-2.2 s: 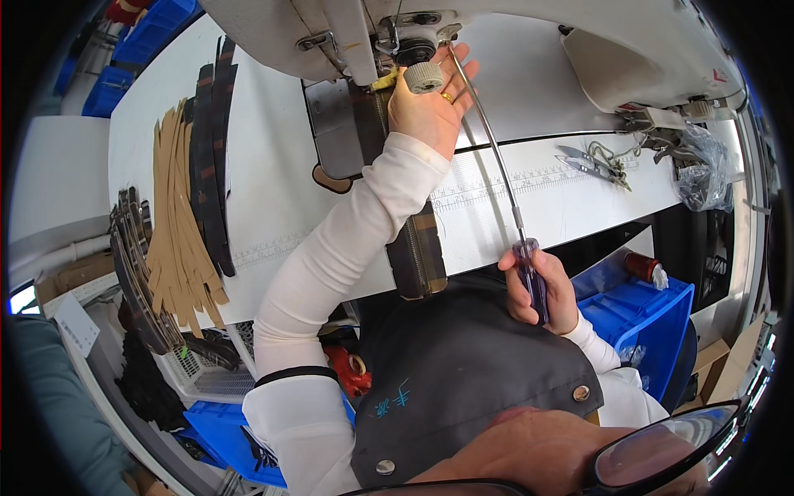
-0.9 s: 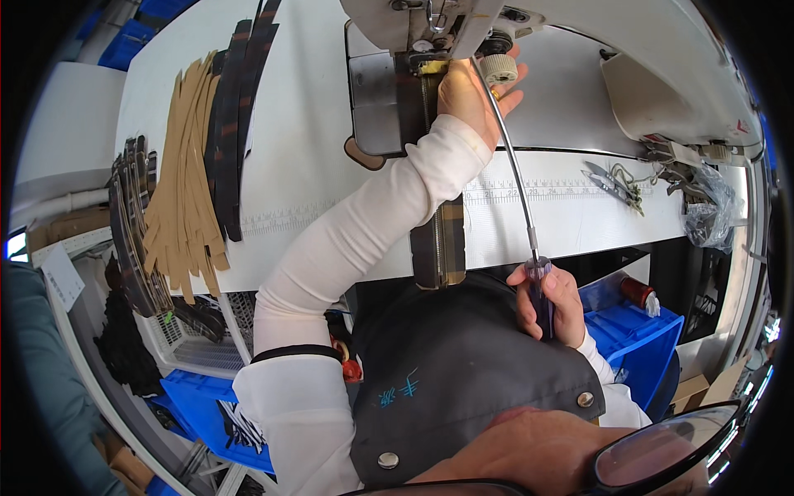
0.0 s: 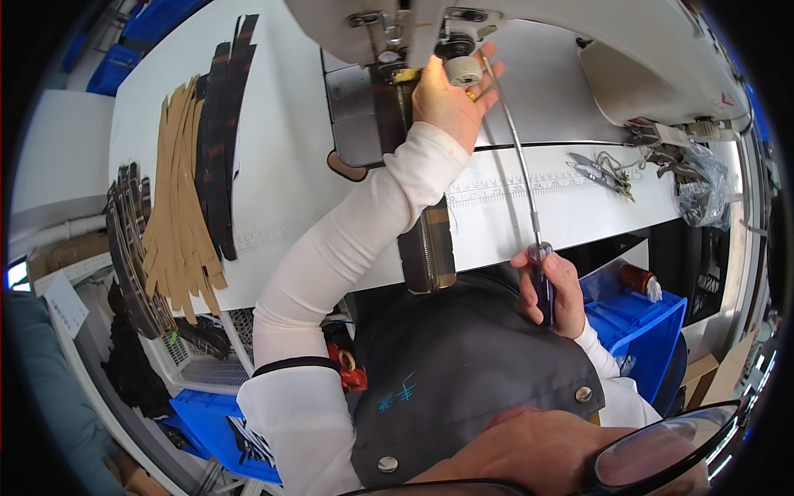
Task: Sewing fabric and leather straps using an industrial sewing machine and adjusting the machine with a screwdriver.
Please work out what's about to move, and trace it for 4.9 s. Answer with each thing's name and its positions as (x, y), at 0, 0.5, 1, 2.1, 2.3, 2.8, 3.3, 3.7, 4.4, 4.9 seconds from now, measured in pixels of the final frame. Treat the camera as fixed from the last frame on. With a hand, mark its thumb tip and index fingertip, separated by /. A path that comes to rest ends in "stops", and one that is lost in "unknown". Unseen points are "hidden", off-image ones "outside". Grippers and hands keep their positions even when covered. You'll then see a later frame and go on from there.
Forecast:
long screwdriver with purple handle: (530, 201) (527, 197) (527, 201) (603, 138) (598, 109) (601, 119) stops
plaid zipper panel with tan backing: (396, 134) (396, 134) (396, 134) (396, 134) (396, 134) (396, 134) (396, 134) (396, 134) (396, 134) (413, 164)
right hand: (552, 252)/(515, 260) (546, 249)/(510, 258) (552, 249)/(510, 265) (610, 195)/(618, 163) (613, 162)/(626, 135) (595, 168)/(604, 146) (530, 174)/(529, 152) (514, 173)/(510, 152) (489, 40)/(484, 32) (496, 32)/(493, 16)

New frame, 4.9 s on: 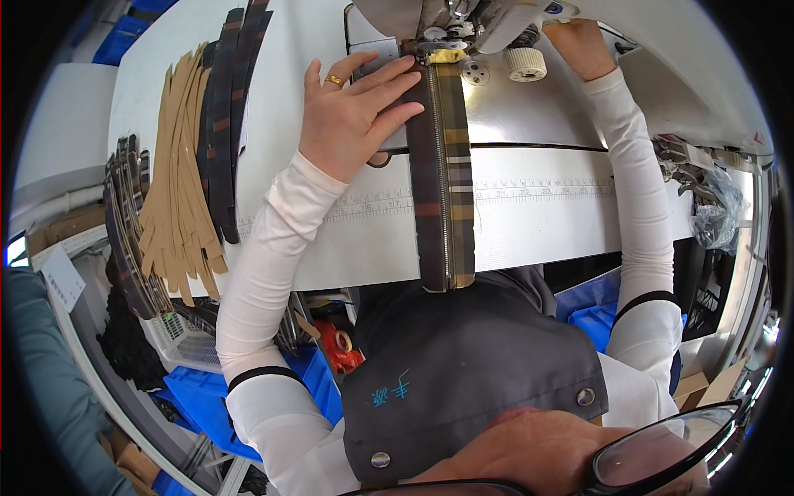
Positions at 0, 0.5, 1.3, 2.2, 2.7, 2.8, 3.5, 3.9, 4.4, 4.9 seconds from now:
left hand: (414, 111)/(412, 78) (407, 112)/(413, 80) (412, 226)/(439, 194) (421, 277)/(423, 266) (419, 138)/(416, 93) (414, 135)/(415, 92) (414, 136)/(404, 95) (406, 129)/(410, 91) (409, 130)/(411, 90) (404, 127)/(413, 89)
right hand: (533, 24)/(531, 6) (527, 23)/(526, 4) (544, 141)/(538, 112) (464, 277)/(447, 259) (463, 283)/(446, 263) (467, 285)/(448, 266) (470, 286)/(450, 268) (470, 282)/(449, 263) (466, 275)/(447, 257) (473, 273)/(450, 250)

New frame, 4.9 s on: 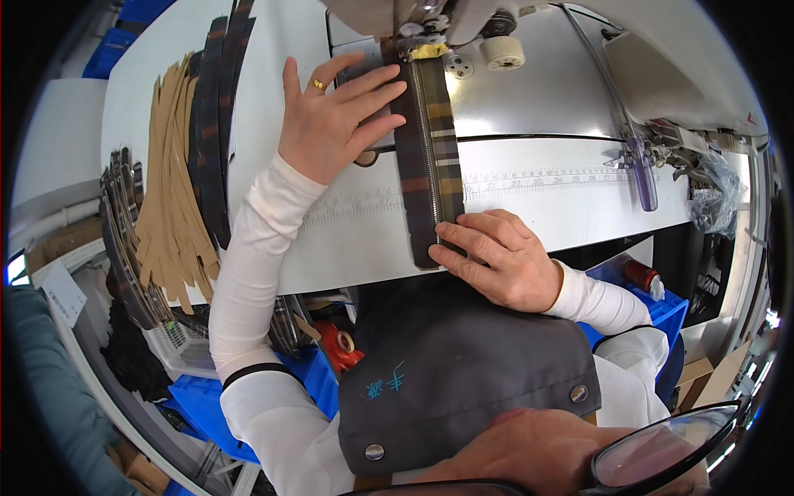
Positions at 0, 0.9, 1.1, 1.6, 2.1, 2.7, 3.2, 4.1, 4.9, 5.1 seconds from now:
plaid zipper panel with tan backing: (428, 134) (419, 132) (424, 133) (426, 129) (423, 110) (420, 88) (419, 71) (420, 74) (411, 71) (409, 67)
right hand: (468, 268)/(443, 245) (464, 272)/(439, 247) (468, 270)/(441, 245) (468, 260)/(440, 239) (467, 244)/(438, 219) (468, 227)/(433, 204) (459, 197)/(432, 172) (452, 150)/(423, 124) (443, 116)/(415, 93) (442, 108)/(416, 83)

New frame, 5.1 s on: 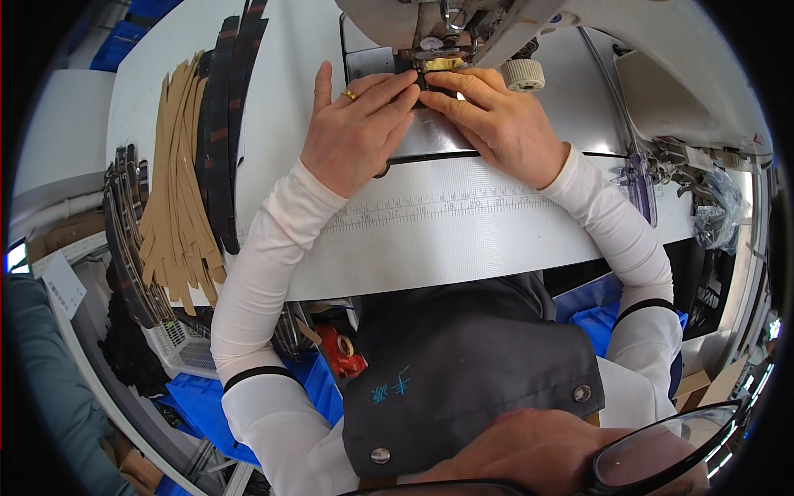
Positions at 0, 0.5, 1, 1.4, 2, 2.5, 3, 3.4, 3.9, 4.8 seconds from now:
plaid zipper panel with tan backing: (422, 77) (425, 81) (424, 77) (420, 72) hidden hidden (247, 119) (295, 204) (336, 227) (337, 223)
left hand: (404, 119)/(412, 94) (400, 116)/(413, 98) (398, 112)/(412, 94) (392, 99)/(409, 79) (298, 28)/(300, 19) outside (210, 112)/(211, 92) (223, 156)/(224, 134) (236, 175)/(241, 163) (215, 167)/(235, 150)
right hand: (453, 120)/(429, 94) (459, 117)/(438, 94) (457, 117)/(437, 93) (463, 105)/(447, 79) (466, 122)/(449, 93) (466, 113)/(456, 93) (473, 110)/(457, 93) (394, 278)/(392, 282) (424, 285)/(416, 292) (430, 291)/(419, 294)

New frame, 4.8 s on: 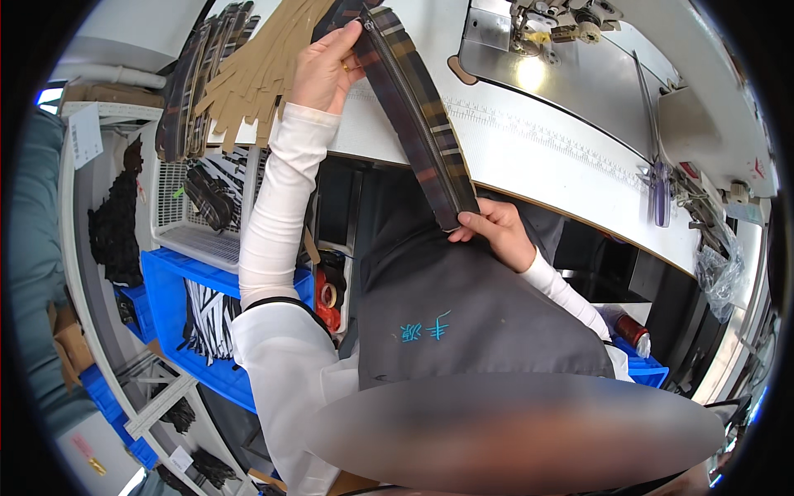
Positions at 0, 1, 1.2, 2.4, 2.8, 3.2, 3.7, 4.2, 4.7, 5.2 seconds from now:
plaid zipper panel with tan backing: (417, 112) (408, 125) (408, 124) (458, 110) (457, 108) (460, 107) (465, 112) (443, 118) (444, 117) (451, 112)
left hand: (346, 25)/(365, 25) (310, 24)/(315, 54) (308, 24)/(314, 53) (434, 51)/(444, 58) (422, 43)/(452, 45) (423, 43)/(455, 45) (487, 141)/(486, 133) (426, 44)/(428, 38) (423, 38)/(424, 48) (386, 50)/(371, 18)
right hand: (463, 216)/(451, 219) (511, 198)/(502, 169) (511, 197)/(504, 166) (491, 204)/(464, 202) (489, 204)/(465, 198) (483, 208)/(466, 195) (479, 213)/(463, 208) (470, 218)/(457, 221) (470, 214)/(455, 219) (469, 216)/(454, 200)

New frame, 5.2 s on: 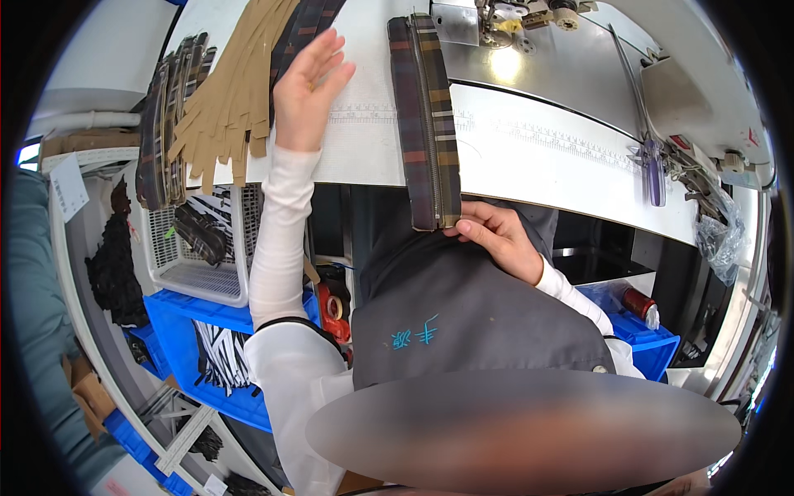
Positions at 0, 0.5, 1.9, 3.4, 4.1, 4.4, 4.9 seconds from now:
plaid zipper panel with tan backing: (427, 119) (426, 116) (203, 72) (223, 68) stops
left hand: (349, 65)/(328, 32) (378, 138)/(373, 113) (218, 103)/(209, 75) (501, 159)/(509, 133) unknown
right hand: (460, 224)/(442, 208) (509, 224)/(494, 202) (539, 104)/(523, 96) (529, 117)/(516, 102) (530, 112)/(517, 101) stops

